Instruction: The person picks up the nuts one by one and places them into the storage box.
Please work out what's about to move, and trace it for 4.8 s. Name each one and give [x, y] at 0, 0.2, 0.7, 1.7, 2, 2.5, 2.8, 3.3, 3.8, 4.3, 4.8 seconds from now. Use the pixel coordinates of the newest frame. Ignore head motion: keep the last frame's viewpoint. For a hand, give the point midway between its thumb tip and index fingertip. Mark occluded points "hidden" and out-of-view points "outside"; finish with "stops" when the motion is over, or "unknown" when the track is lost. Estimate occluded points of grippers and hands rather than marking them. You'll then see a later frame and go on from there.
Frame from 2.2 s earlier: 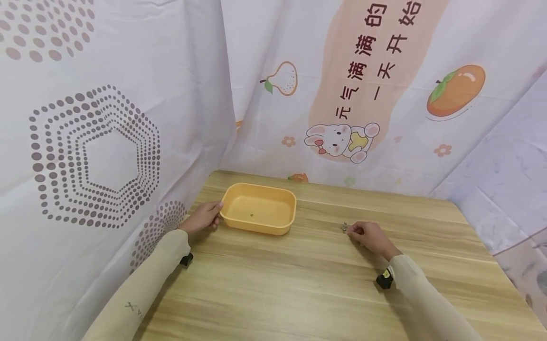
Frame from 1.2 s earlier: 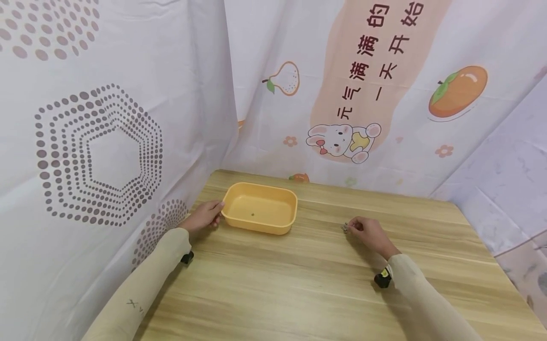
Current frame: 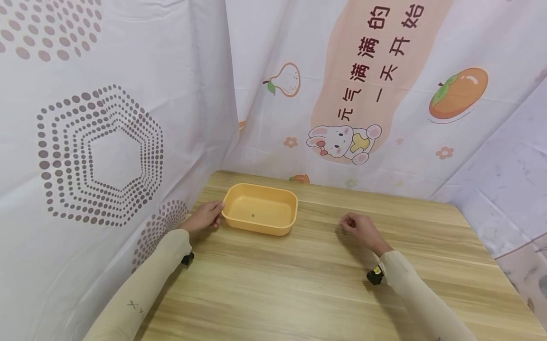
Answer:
small metal nut: [341, 222] [339, 222] [336, 222] [322, 218] [321, 216] [321, 216] [318, 216] [310, 214] [302, 214] [295, 217] [295, 219]
right hand: [340, 226] [338, 226] [335, 224] [324, 220] [320, 220] [315, 220] [312, 220] [305, 217] [297, 218] [291, 220] [290, 222]

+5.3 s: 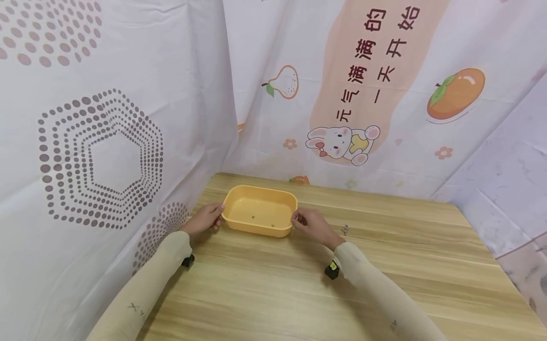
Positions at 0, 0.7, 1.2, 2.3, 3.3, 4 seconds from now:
right hand: [290, 223] [305, 223] [320, 225] [346, 232] stops

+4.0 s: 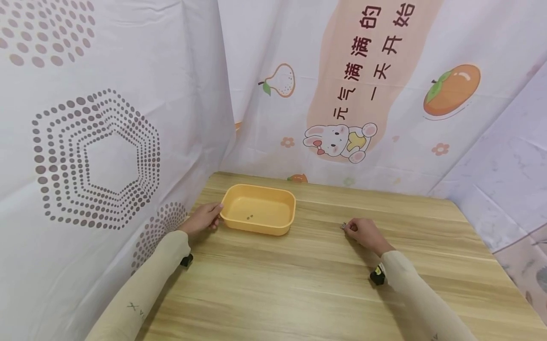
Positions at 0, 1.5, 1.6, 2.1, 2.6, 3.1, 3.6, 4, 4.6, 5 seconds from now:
small metal nut: [346, 225] [344, 223] [343, 224] [341, 224] [337, 224] [333, 224] [330, 223] [326, 223] [321, 223] [318, 222]
right hand: [346, 232] [343, 231] [342, 230] [340, 229] [337, 228] [334, 227] [329, 227] [326, 226] [321, 226] [316, 226]

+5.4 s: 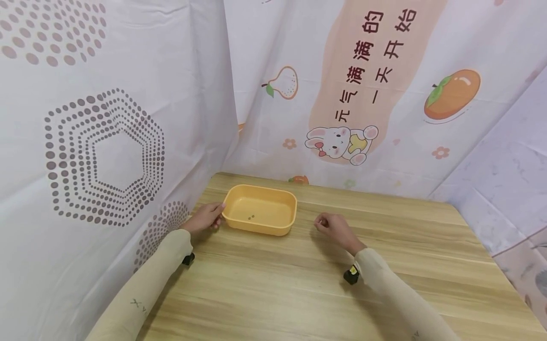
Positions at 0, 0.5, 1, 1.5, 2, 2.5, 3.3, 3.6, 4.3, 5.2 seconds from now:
small metal nut: [315, 223] [308, 222] [302, 222] [297, 221] [294, 219] [289, 218] [262, 216] stops
right hand: [314, 226] [307, 226] [302, 225] [295, 223] [292, 221] [288, 222] [291, 221] [300, 220] [323, 220] [349, 222]

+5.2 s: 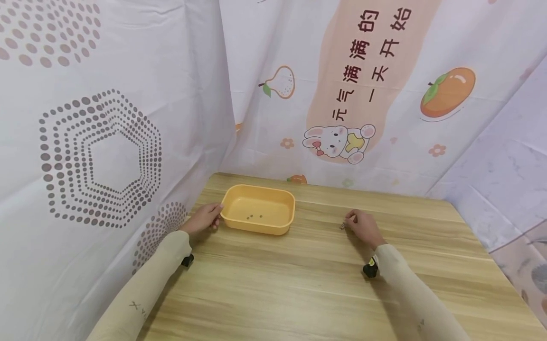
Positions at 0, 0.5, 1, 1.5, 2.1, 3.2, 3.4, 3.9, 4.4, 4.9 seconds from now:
small metal nut: hidden hidden hidden hidden [344, 225] [346, 226] [345, 224] [343, 222] [340, 220] [334, 219]
right hand: [347, 221] [347, 222] [344, 227] [345, 229] [346, 229] [347, 229] [346, 228] [344, 226] [339, 223] [333, 222]

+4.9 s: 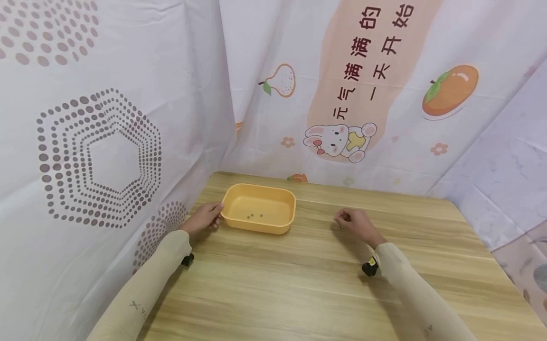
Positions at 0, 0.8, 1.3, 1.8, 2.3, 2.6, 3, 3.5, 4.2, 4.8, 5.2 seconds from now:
small metal nut: [335, 218] [327, 217] [321, 214] [316, 214] [311, 214] [308, 214] [304, 214] [300, 214] [294, 216] stops
right hand: [334, 221] [326, 219] [320, 217] [315, 217] [310, 216] [307, 216] [303, 216] [298, 217] [293, 219] [290, 220] [289, 220]

